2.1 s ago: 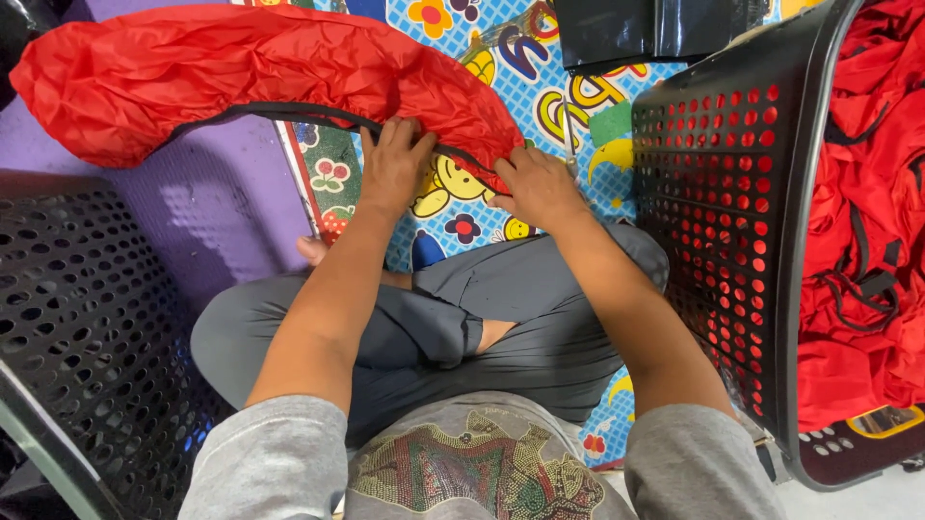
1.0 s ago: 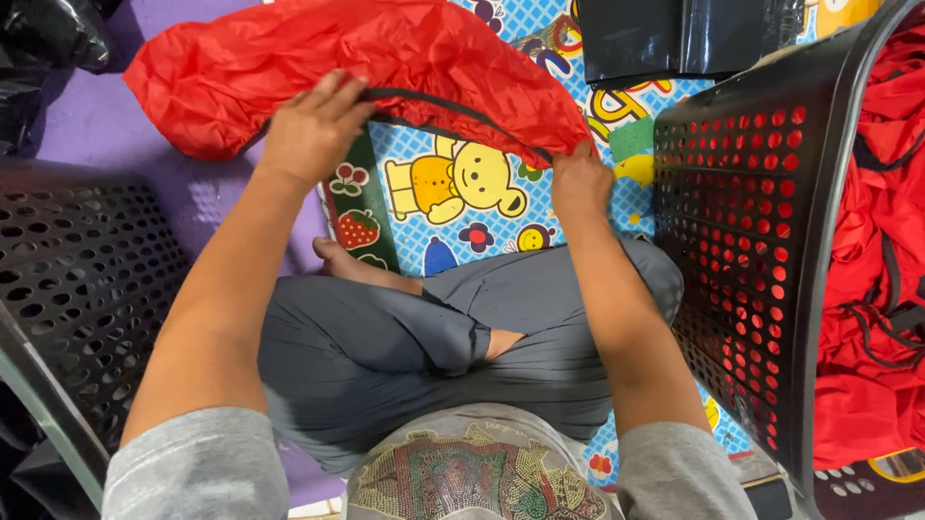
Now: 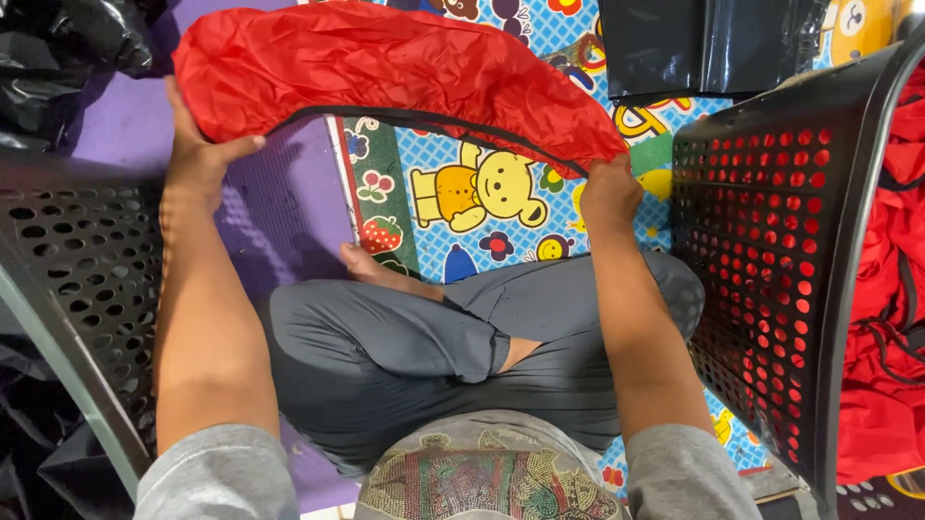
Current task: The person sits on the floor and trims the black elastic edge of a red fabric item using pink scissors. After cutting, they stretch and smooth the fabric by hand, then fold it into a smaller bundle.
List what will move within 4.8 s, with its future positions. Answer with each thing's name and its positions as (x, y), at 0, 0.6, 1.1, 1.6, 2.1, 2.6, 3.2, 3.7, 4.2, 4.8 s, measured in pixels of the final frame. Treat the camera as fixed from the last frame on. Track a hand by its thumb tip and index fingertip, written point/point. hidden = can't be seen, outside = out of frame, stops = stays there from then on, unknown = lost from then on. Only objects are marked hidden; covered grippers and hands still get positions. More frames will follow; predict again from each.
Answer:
red fabric cover with black elastic edge: (390, 65) (391, 90) (398, 89) (414, 91) (417, 103) (421, 86) (417, 76) (428, 88) (437, 99) (453, 90)
left hand: (262, 138)/(173, 77) (188, 121)/(157, 111) (199, 136)/(179, 112) (412, 32)/(408, 4) (403, 25)/(396, 43) (433, 2)/(419, 13) (552, 47)/(538, 52) (476, 23)/outside (370, 48)/(343, 69) (308, 79)/(306, 96)
right hand: (597, 183)/(599, 177) (595, 184)/(598, 174) (598, 190)/(603, 171) (588, 196)/(606, 177) (448, 187)/(468, 139) (447, 187)/(465, 135) (451, 188)/(464, 140) (450, 191)/(467, 138) (437, 193)/(448, 142) (467, 183)/(464, 127)

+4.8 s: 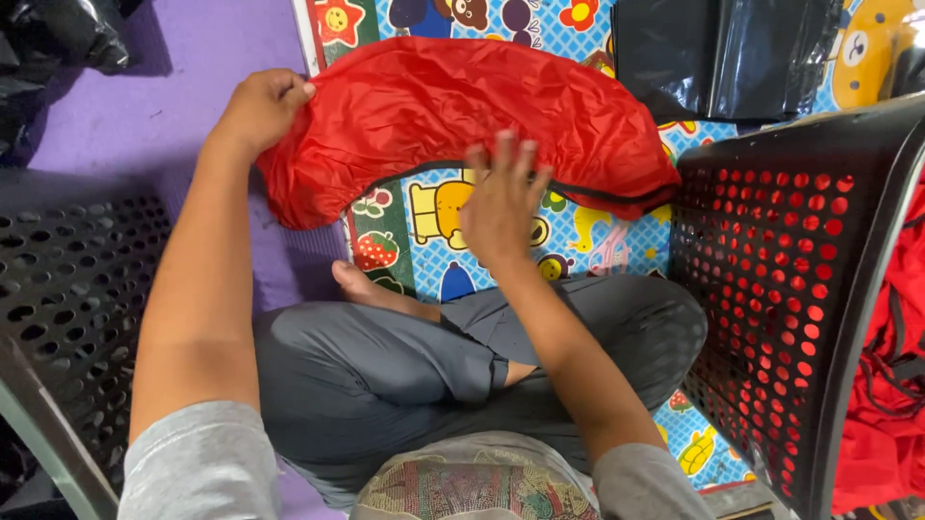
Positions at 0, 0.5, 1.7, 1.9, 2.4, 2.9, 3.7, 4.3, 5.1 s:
red fabric cover with black elastic edge: (462, 104) (459, 101) (459, 96) (450, 95) (444, 89) (443, 90) (422, 81) (437, 84) (265, 106)
left hand: (308, 87)/(305, 104) (297, 137)/(293, 132) (288, 119)/(307, 136) (297, 141)/(260, 131) (229, 134)/(216, 111) (238, 162)/(221, 137) (239, 131)/(239, 134) (224, 134)/(223, 128) outside
right hand: (474, 204)/(475, 146) (416, 206)/(413, 170) (383, 174)/(388, 153) (380, 168)/(391, 162) (390, 150)/(390, 153) (377, 159)/(391, 149) (385, 3)/outside (464, 39)/(467, 29) outside/(266, 35)

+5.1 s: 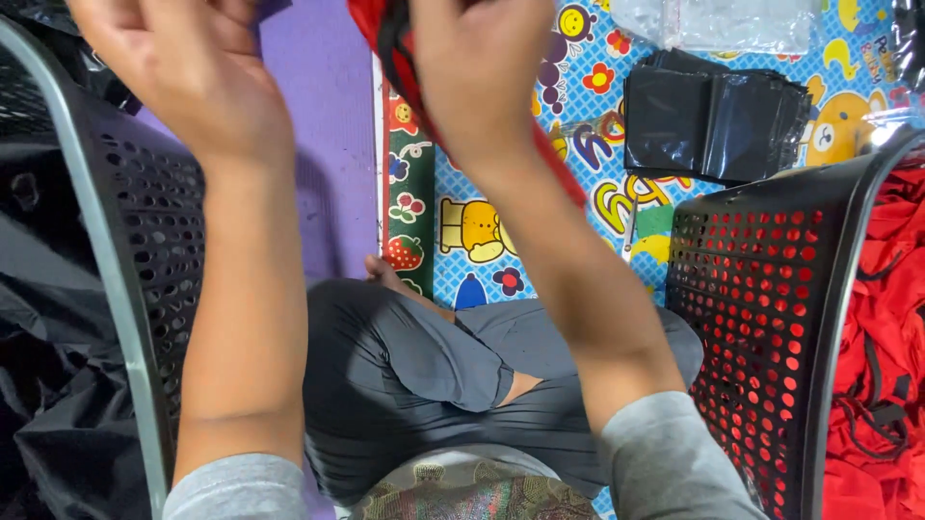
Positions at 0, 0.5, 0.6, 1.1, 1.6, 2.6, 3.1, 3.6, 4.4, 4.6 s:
red fabric cover with black elastic edge: (419, 58) (505, 39) (518, 80) (470, 123) (472, 137) (474, 119) (469, 116) (459, 103) (444, 98) (442, 97)
left hand: outside (319, 65)/(320, 77) (362, 103)/(351, 117) (331, 95)/(323, 123) (321, 116)/(328, 137) (329, 171)/(306, 117) (300, 134)/(288, 158) (262, 129)/(282, 140) (233, 117)/(274, 144) (231, 109)/(269, 133)

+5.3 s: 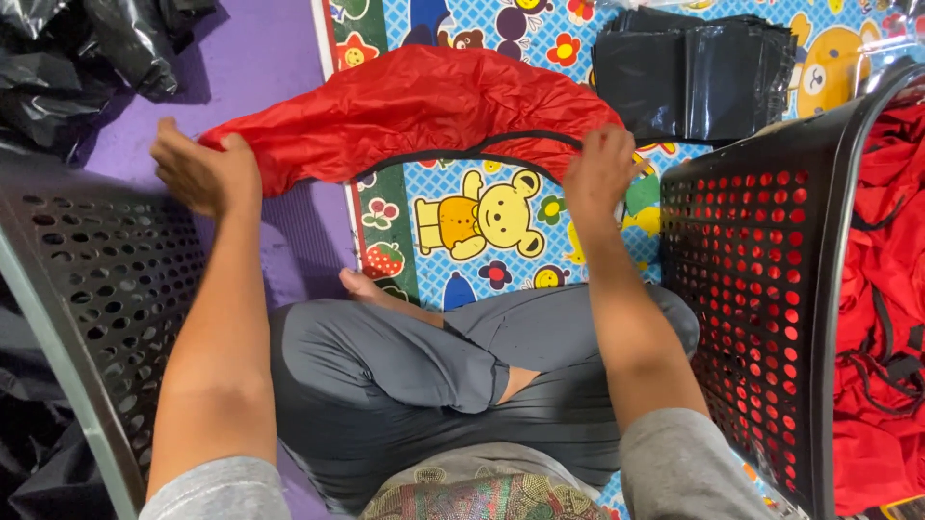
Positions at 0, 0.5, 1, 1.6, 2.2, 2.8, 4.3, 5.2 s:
red fabric cover with black elastic edge: (426, 104) (430, 110) (437, 105) (408, 101) (395, 102) (388, 108) (511, 107) (477, 118)
left hand: (218, 139)/(171, 119) (441, 95)/(428, 65) (463, 78)/(461, 38) (464, 153)/(478, 123) (449, 145)/(467, 126) (447, 151)/(462, 129) (443, 176)/(424, 159) (426, 184)/(414, 173)
right hand: (577, 162)/(582, 139) (529, 169)/(515, 141) (527, 190)/(509, 153) (554, 192)/(573, 156) (575, 180)/(595, 168) (599, 188)/(599, 182) (618, 163)/(636, 162) (462, 218)/(443, 190)

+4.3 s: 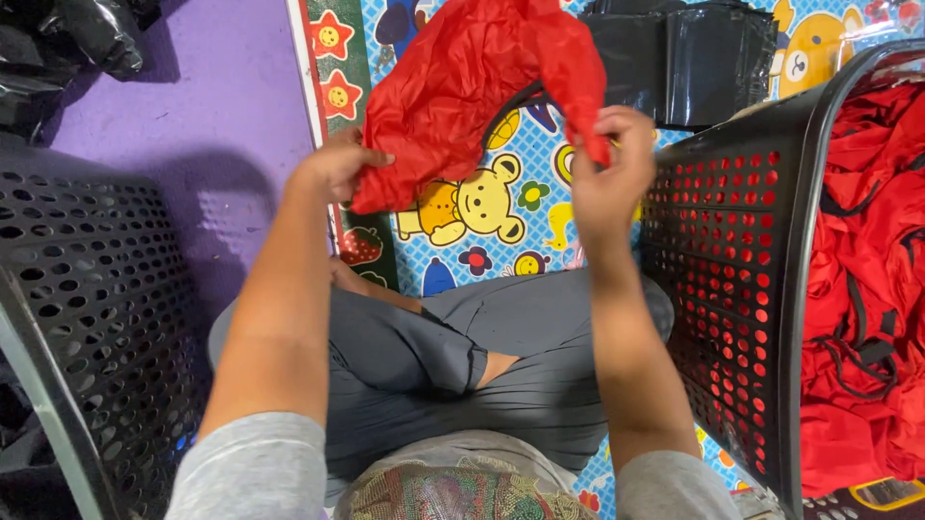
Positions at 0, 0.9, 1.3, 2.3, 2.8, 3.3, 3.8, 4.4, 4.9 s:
red fabric cover with black elastic edge: (470, 79) (444, 95) (439, 95) (432, 78) (450, 81) (438, 75) (422, 88) (439, 76) (447, 84)
left hand: (405, 153)/(388, 136) (394, 164)/(384, 154) (384, 146)/(352, 152) (446, 98)/(462, 71) (477, 13)/outside (441, 122)/(454, 80) (386, 126)/(393, 74) (443, 0)/outside outside
right hand: (576, 137)/(591, 134) (428, 197)/(407, 168) (412, 191)/(406, 166) (441, 159)/(444, 119) (440, 165)/(444, 113) (439, 161)/(444, 114) (440, 168)/(443, 120) (444, 145)/(448, 95) (444, 154)/(443, 113)

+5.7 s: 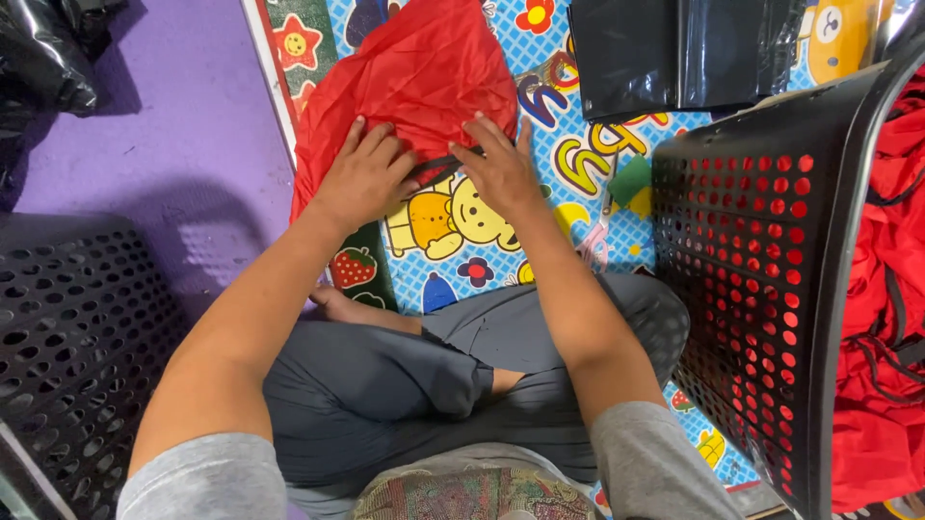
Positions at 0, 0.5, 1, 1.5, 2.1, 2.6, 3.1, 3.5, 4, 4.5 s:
red fabric cover with black elastic edge: (405, 101) (402, 107) (392, 119) (401, 119) (393, 128) (388, 123) (392, 139) stops
left hand: (416, 186)/(413, 157) (339, 151)/(278, 119) (330, 190)/(296, 164) (279, 188)/(286, 109) (347, 179)/(359, 148) (358, 162)/(348, 171) (356, 170)/(347, 159) (352, 157)/(353, 150) (351, 230)/(356, 162) (338, 166)/(341, 165)
right hand: (456, 167)/(451, 150) (452, 170)/(434, 150) (392, 247)/(383, 175) (390, 212)/(394, 201) (376, 226)/(412, 169) (420, 193)/(438, 158) (415, 189)/(410, 175) (417, 194)/(387, 180) (407, 242)/(401, 187) (418, 184)/(431, 164)

